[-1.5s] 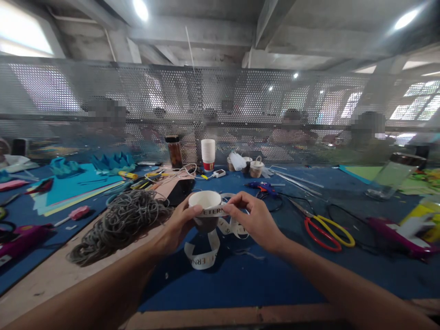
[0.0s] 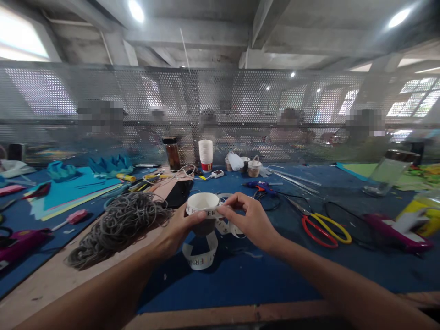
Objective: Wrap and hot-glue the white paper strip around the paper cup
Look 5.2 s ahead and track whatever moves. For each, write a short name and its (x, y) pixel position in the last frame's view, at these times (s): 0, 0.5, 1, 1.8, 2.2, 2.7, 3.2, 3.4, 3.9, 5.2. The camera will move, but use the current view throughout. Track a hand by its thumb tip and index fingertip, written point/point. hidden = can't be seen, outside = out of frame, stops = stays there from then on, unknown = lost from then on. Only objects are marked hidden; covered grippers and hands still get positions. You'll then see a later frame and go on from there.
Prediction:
left hand: (207, 212)/(213, 202) (206, 209)/(213, 200) (206, 209)/(213, 204) (206, 210)/(212, 202) (206, 211)/(211, 203) (207, 211)/(212, 201) (207, 212)/(213, 204) (207, 213)/(211, 202) (207, 214)/(212, 201) (217, 213)/(217, 202)

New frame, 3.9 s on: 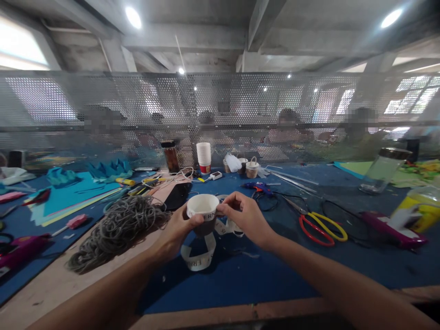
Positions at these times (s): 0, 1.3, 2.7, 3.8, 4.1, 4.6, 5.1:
paper cup wrapped in gray yarn: (203, 214) (208, 214) (211, 218) stops
left hand: (204, 215)/(209, 202) (214, 214)/(214, 203) (222, 223)/(215, 208) (222, 223)/(215, 209) (222, 223)/(215, 211) (224, 226)/(215, 211) (225, 228)/(215, 213)
right hand: (219, 207)/(223, 207) (221, 205)/(224, 207) (231, 200)/(225, 205) (232, 210)/(219, 212) (228, 216)/(216, 217) (231, 212)/(219, 214) (228, 215)/(216, 217)

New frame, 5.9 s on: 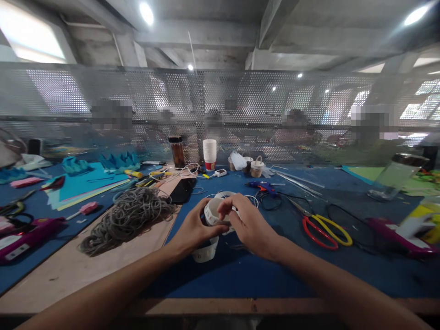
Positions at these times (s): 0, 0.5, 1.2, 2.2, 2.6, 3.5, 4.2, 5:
right hand: (233, 212)/(222, 213) (231, 212)/(220, 214) (231, 212)/(219, 213) (224, 213)/(220, 210) (221, 217)/(219, 213) (227, 207)/(223, 203) (224, 211)/(221, 205) (223, 216)/(218, 209)

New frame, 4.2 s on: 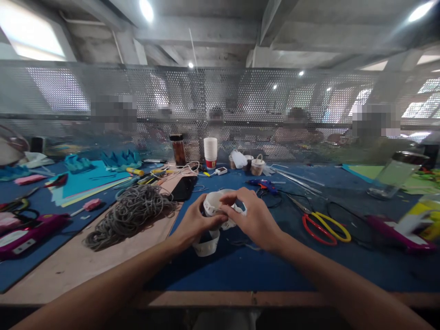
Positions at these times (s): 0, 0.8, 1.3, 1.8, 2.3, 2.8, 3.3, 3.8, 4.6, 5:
left hand: (229, 216)/(220, 202) (229, 215)/(221, 203) (229, 216)/(221, 203) (225, 212)/(220, 201) (226, 215)/(221, 201) (227, 218)/(221, 205) (224, 214)/(222, 203) (221, 212)/(223, 203) (223, 215)/(223, 204) (221, 210)/(223, 202)
right hand: (225, 207)/(221, 202) (224, 212)/(219, 205) (225, 212)/(220, 202) (234, 204)/(224, 201) (228, 210)/(223, 202) (227, 213)/(224, 207) (236, 194)/(230, 190) (235, 204)/(229, 199) (232, 208)/(229, 198) (236, 200)/(232, 196)

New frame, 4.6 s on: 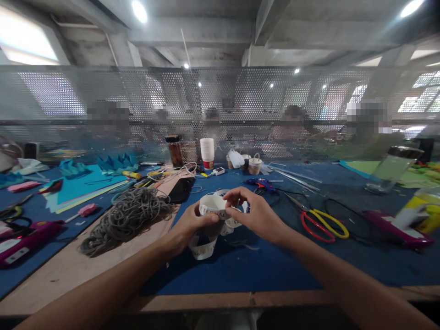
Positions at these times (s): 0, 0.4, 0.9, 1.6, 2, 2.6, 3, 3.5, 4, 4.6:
paper cup wrapped in gray yarn: (212, 214) (212, 212) (214, 208) (220, 201) (220, 203) (221, 202) (220, 204) stops
left hand: (220, 217)/(220, 205) (217, 211)/(220, 202) (220, 222)/(217, 196) (202, 214)/(209, 209) (202, 215)/(211, 213) (206, 216)/(214, 213) (209, 216)/(213, 214) (210, 220)/(215, 215) (211, 220)/(217, 216) (212, 221)/(218, 219)
right hand: (229, 209)/(225, 199) (232, 201)/(228, 197) (218, 220)/(219, 193) (224, 216)/(227, 186) (227, 217)/(226, 189) (227, 215)/(225, 189) (228, 217)/(224, 192) (226, 217)/(225, 191) (226, 218)/(223, 193) (226, 218)/(222, 194)

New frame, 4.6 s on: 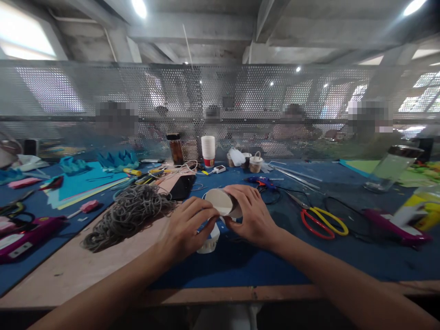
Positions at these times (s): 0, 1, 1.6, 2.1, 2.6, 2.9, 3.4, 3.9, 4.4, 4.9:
left hand: (214, 217)/(220, 216) (215, 217)/(219, 215) (212, 212)/(216, 210) (212, 209)/(213, 210) (212, 209)/(212, 206) (211, 208)/(211, 206) (211, 209)/(213, 207) (211, 205)/(212, 196) (210, 204)/(210, 195) (217, 207)/(216, 191)

